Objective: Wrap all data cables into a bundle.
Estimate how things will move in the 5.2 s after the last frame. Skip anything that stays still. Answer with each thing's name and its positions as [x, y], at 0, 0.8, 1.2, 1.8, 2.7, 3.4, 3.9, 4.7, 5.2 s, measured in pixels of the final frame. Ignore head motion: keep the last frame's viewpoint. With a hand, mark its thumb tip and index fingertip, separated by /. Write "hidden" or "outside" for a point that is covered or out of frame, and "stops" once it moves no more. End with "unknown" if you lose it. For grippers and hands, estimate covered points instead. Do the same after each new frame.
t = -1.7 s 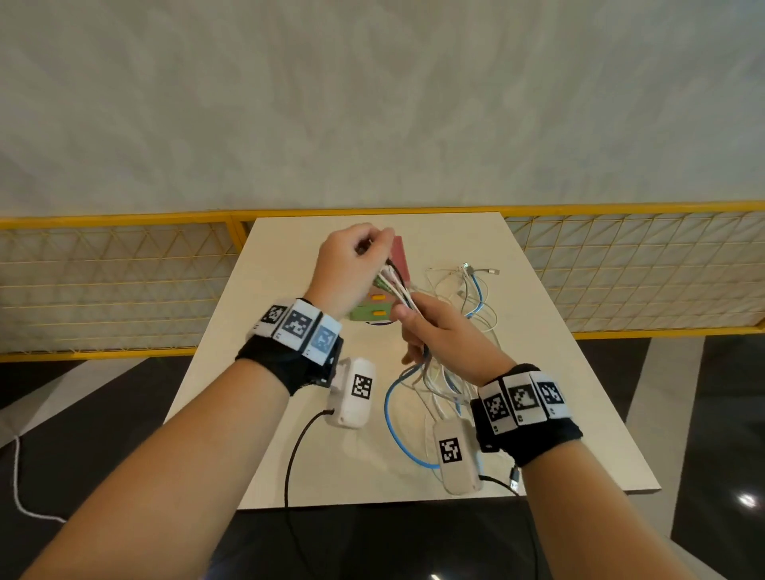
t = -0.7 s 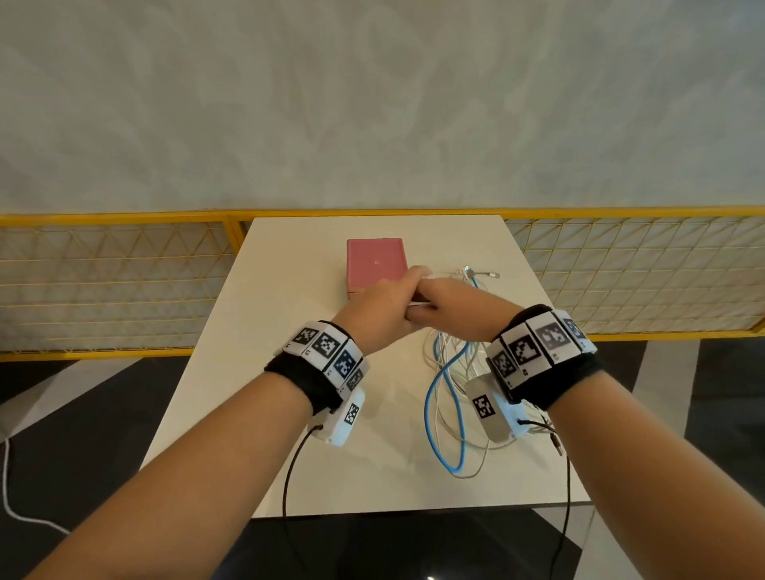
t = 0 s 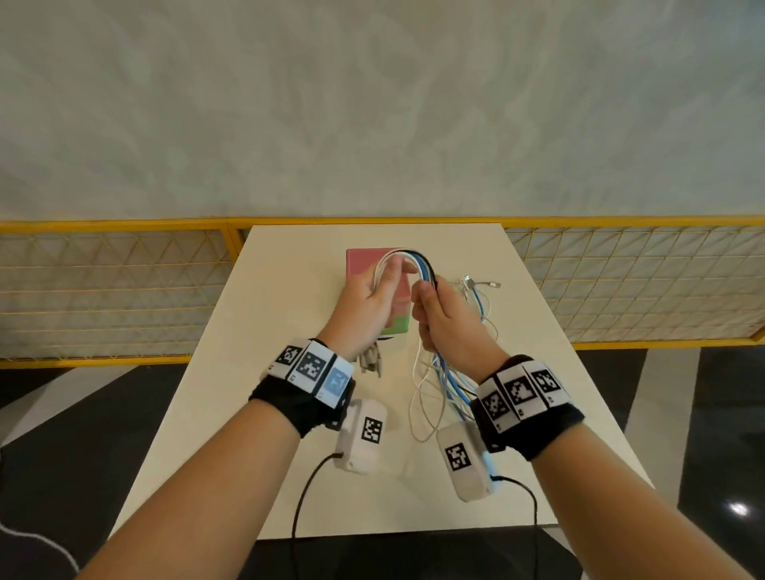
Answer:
bundle of white, blue and black data cables: [433, 323] [407, 313] [400, 308] [360, 306] [396, 304] [392, 321] [383, 315] [354, 284] [344, 306]
left hand: [398, 255]/[418, 273] [430, 258]/[416, 289] [398, 248]/[425, 263] [357, 218]/[352, 261] [403, 291]/[402, 318] [427, 308]/[413, 311] [403, 293]/[406, 307] [392, 243]/[378, 266] [381, 279]/[361, 296]
right hand: [419, 279]/[415, 303] [388, 310]/[374, 285] [375, 330]/[371, 285] [425, 326]/[413, 340] [427, 305]/[428, 318] [414, 290]/[388, 294] [414, 297]/[396, 263] [355, 340]/[354, 323] [409, 306]/[408, 315]

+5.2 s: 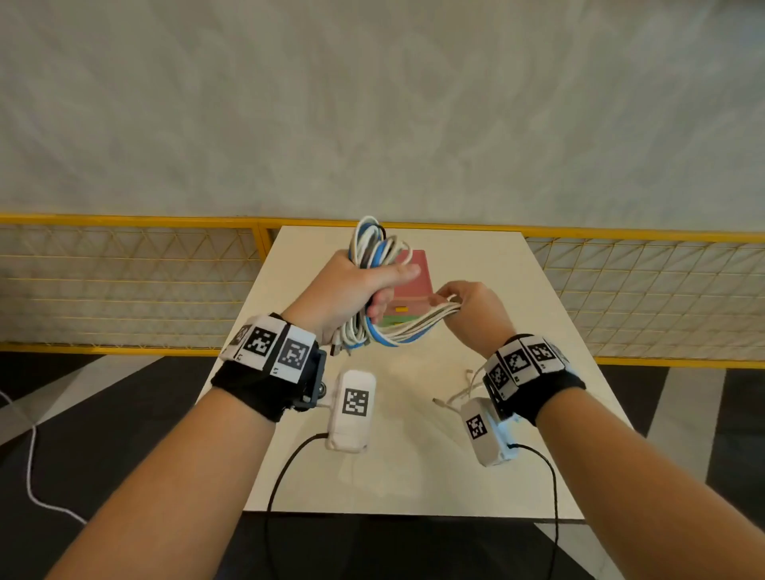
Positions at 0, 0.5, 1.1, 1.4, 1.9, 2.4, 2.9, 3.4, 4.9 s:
bundle of white, blue and black data cables: [377, 293] [410, 302] [390, 300] [398, 286] [396, 314] [376, 314] [377, 303] [341, 308] [391, 322]
left hand: [415, 267]/[396, 282] [448, 315]/[436, 298] [406, 264]/[408, 280] [416, 264]/[403, 286] [434, 285]/[410, 287] [398, 288]/[398, 296] [403, 271]/[388, 269] [371, 275]/[358, 280] [415, 303]/[402, 295]
right hand: [434, 298]/[433, 306] [438, 285]/[427, 258] [440, 288]/[431, 301] [462, 272]/[435, 264] [409, 307]/[386, 287] [403, 372]/[435, 278] [381, 373]/[387, 297] [424, 358]/[419, 369] [410, 289]/[394, 308]

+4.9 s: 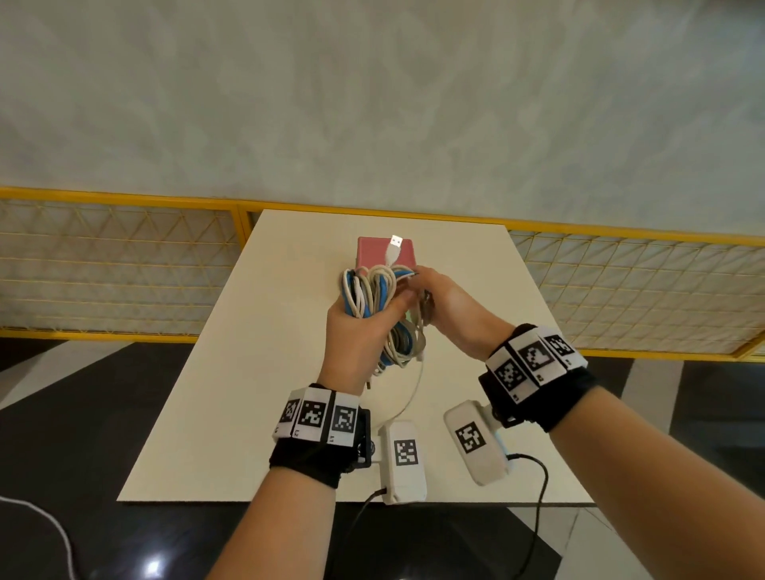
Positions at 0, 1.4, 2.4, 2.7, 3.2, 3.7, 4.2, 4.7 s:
bundle of white, blue and black data cables: [382, 311] [341, 285] [338, 300] [333, 297] [318, 298] [308, 273] [363, 266] [376, 249]
left hand: [408, 292]/[395, 284] [363, 261]/[345, 253] [366, 289]/[353, 278] [356, 292]/[341, 278] [340, 308]/[318, 284] [333, 272]/[305, 255] [386, 275]/[372, 250] [400, 256]/[387, 242]
right hand: [404, 277]/[385, 297] [399, 325]/[393, 339] [381, 317]/[356, 277] [372, 300]/[344, 279] [372, 286]/[355, 283] [361, 274]/[354, 276] [391, 256]/[371, 245] [393, 256]/[370, 229]

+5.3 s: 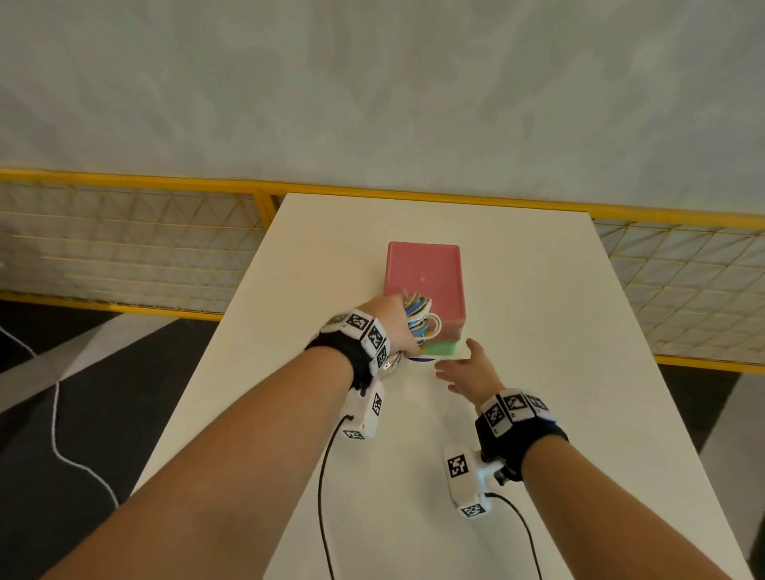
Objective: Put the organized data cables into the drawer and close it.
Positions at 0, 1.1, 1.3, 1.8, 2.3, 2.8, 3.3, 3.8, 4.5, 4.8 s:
bundle of white, blue and black data cables: [414, 321] [415, 322] [419, 322] [421, 337] [424, 350] [428, 354] [428, 359] [426, 374] [435, 374] [434, 374]
green plastic drawer with yellow handle: [435, 348] [419, 378] [418, 380] [426, 383] stops
left hand: [411, 351]/[405, 305] [403, 350]/[398, 322] [408, 349]/[411, 299] [435, 360]/[431, 368] [424, 372]/[410, 358] [428, 364]/[409, 350] [430, 386]/[408, 351] [424, 366]/[418, 372] [444, 379]/[436, 369] [437, 381]/[433, 367]
right hand: [440, 365]/[464, 343] [451, 391]/[461, 340] [452, 395]/[455, 339] [440, 394]/[441, 341] [440, 392]/[437, 345] [446, 398]/[441, 343] [448, 396]/[430, 349] [452, 415]/[437, 407] [460, 371]/[451, 361] [448, 380]/[444, 375]

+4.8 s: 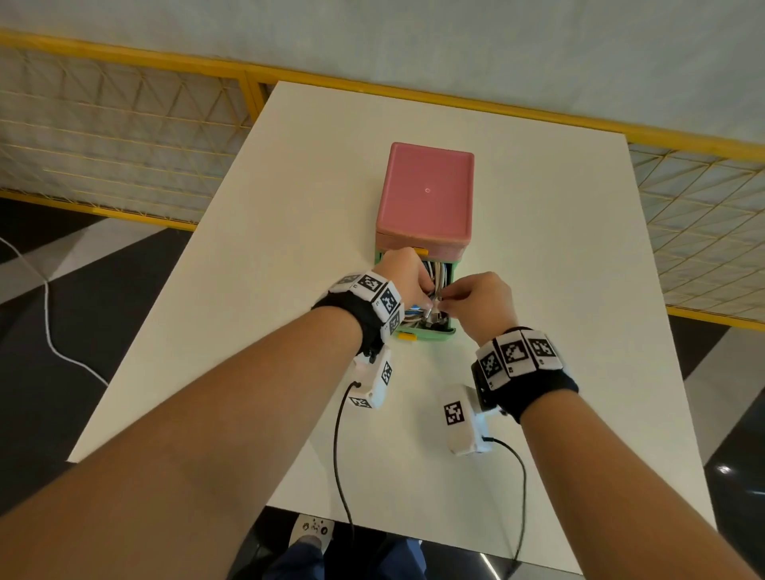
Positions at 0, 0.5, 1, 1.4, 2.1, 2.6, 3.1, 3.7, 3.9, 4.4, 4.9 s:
bundle of white, blue and black data cables: [428, 295] [430, 300] [408, 290] [408, 287] [404, 280] [410, 269] [408, 265] [407, 264] [419, 258] stops
green plastic drawer with yellow handle: [417, 306] [417, 306] [417, 306] [417, 306] [405, 295] [412, 285] [413, 278] [410, 276] [420, 275] stops
left hand: [430, 302]/[428, 288] [423, 300]/[424, 292] [393, 321]/[388, 295] [384, 317]/[386, 292] [381, 247]/[420, 202] [381, 244]/[422, 203] [380, 246]/[423, 204] [377, 245]/[421, 203] [376, 242]/[421, 204] stops
right hand: [443, 302]/[439, 296] [431, 306]/[427, 282] [429, 344]/[430, 307] [427, 326]/[417, 282] [419, 312]/[419, 283] [427, 314]/[424, 291] [433, 305]/[417, 280] [424, 288]/[412, 264] [437, 289]/[464, 264] [411, 274]/[456, 249] [409, 273]/[457, 246]

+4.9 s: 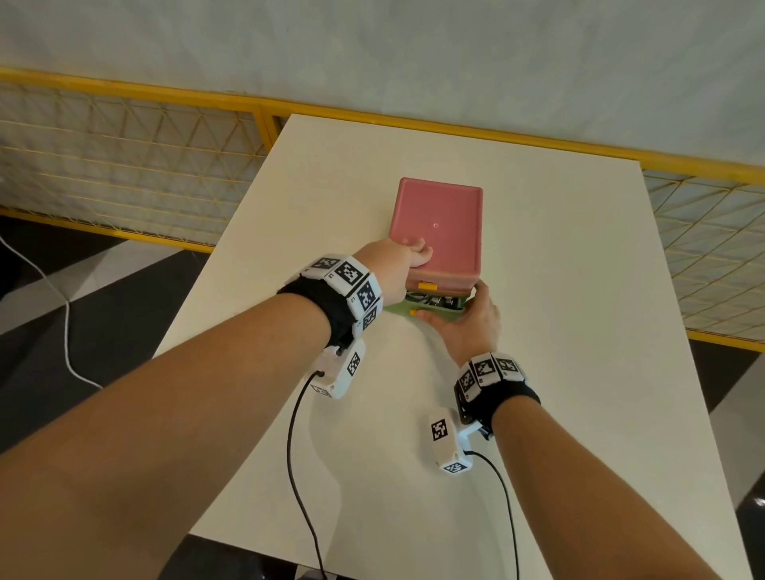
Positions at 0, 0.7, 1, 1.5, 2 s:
green plastic drawer with yellow handle: [428, 306] [423, 305] [415, 302] [410, 304] [423, 297]
left hand: [384, 276]/[429, 242] [380, 247]/[431, 245] [381, 251]/[431, 244] [381, 254]/[430, 246] [386, 250]/[434, 242]
right hand: [417, 308]/[467, 280] [415, 303]/[471, 281] [388, 282]/[486, 278] [409, 297]/[477, 279] [410, 303]/[462, 279]

